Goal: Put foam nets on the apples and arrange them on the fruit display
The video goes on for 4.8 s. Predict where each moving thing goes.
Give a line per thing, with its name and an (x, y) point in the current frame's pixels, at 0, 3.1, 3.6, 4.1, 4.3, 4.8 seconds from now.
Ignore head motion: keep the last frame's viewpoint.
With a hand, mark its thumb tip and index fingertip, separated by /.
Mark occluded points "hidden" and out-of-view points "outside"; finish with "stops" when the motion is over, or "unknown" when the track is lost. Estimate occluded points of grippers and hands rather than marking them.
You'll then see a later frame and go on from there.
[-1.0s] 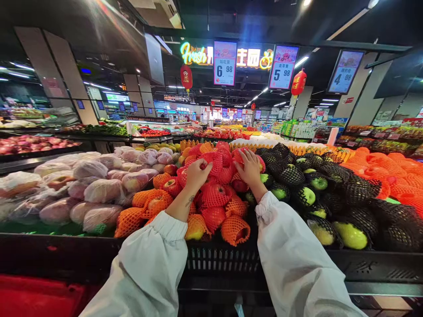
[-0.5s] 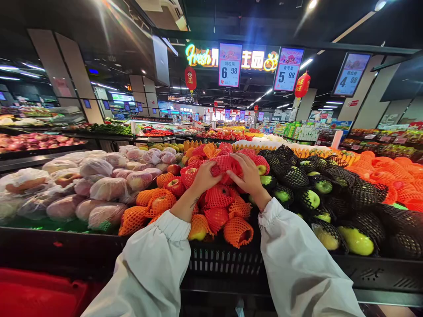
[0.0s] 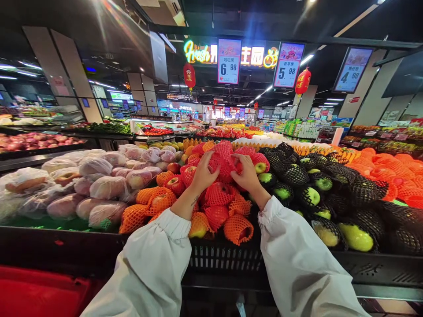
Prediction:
red foam net: (223, 162) (231, 164) (234, 166) (225, 164) (226, 163) (232, 164)
dark red apple: hidden (190, 144) (222, 164) (215, 164) stops
left hand: (220, 167)/(217, 151) (202, 142)/(190, 142) (230, 169)/(227, 156) (209, 154)/(212, 157) (225, 164)/(218, 155) (226, 164)/(220, 160)
right hand: (234, 171)/(230, 156) (230, 173)/(229, 174) (225, 176)/(224, 166) (223, 170)/(224, 159) (221, 176)/(226, 159) (224, 174)/(233, 157)

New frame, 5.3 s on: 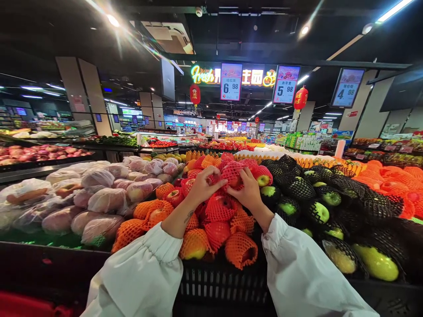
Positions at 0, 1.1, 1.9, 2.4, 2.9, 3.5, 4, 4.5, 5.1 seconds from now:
red foam net: (232, 174) (223, 175) (236, 174) (234, 175) (233, 176) (230, 184) (224, 193) (221, 194) (223, 174)
dark red apple: hidden hidden hidden hidden hidden (185, 148) (218, 167) (228, 175) (221, 175)
left hand: (230, 180)/(218, 181) (226, 178)/(219, 166) (181, 146)/(185, 150) unknown
right hand: (227, 186)/(231, 176) (229, 189)/(231, 174) (229, 181)/(239, 164) (227, 183)/(237, 165) (227, 184)/(236, 166) (221, 196)/(229, 171) (217, 212)/(218, 180) (216, 210)/(219, 180) (217, 193)/(233, 172)

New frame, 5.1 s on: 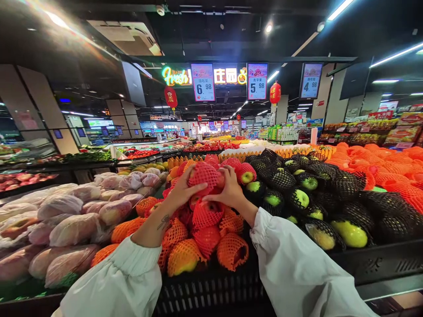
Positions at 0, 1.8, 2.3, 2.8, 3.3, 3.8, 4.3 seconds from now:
yellow-red apple: hidden (223, 177) (212, 185) (214, 181) (206, 187) (202, 187) (203, 184)
right hand: (202, 198)/(216, 173) (215, 184)/(220, 172) (208, 195)/(206, 173) (208, 192)/(210, 169) (217, 192)/(210, 168) (230, 175)/(231, 170) (226, 172)/(226, 168)

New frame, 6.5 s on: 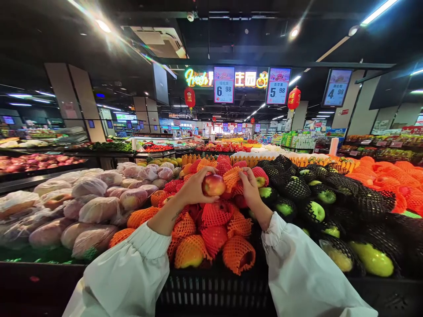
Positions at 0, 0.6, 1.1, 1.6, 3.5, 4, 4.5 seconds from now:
yellow-red apple: (213, 185) (212, 185) (212, 186) (205, 168) (211, 186) (209, 183) (216, 186)
orange foam net: (232, 179) (229, 181) (233, 184) (217, 198) (215, 185) (210, 184) (217, 186)
left hand: (219, 197)/(217, 176) (212, 193)/(216, 179) (215, 194)/(215, 179) (206, 165)/(207, 163) (208, 177)/(218, 176) unknown
right hand: (239, 171)/(241, 174) (228, 178)/(229, 177) (236, 172)/(236, 172) (221, 188)/(220, 188) (219, 188)/(224, 177) (212, 195)/(220, 171) (215, 194)/(218, 171)

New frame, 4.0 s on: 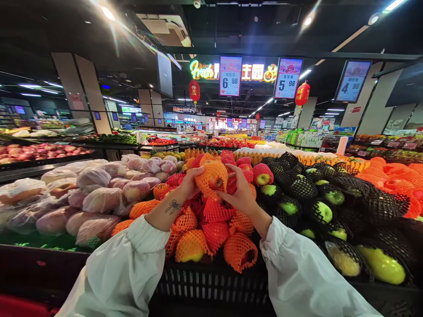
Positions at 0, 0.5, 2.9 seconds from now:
yellow-red apple: (212, 178) (219, 182) (155, 159)
orange foam net: (213, 179) (219, 182) (156, 158)
right hand: (214, 190)/(224, 166) (218, 190)/(222, 166) (220, 181)/(229, 164)

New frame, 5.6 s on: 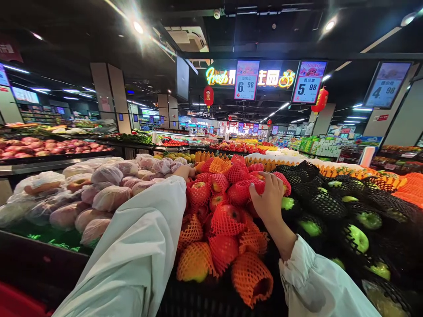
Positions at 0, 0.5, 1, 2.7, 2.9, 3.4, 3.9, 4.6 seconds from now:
large red apple with a yellow patch: hidden hidden (189, 155) (230, 181) (226, 178) (218, 175) stops
red foam net: (247, 189) (247, 189) (247, 189) (257, 183) (263, 179) (258, 182) (237, 185) (244, 185)
right hand: (254, 183)/(256, 174) (254, 183)/(256, 174) (252, 181)/(256, 173) (247, 182)/(254, 172) (263, 176)/(267, 171) (251, 179)/(257, 170) (237, 194)/(241, 178) (258, 175)/(256, 178)

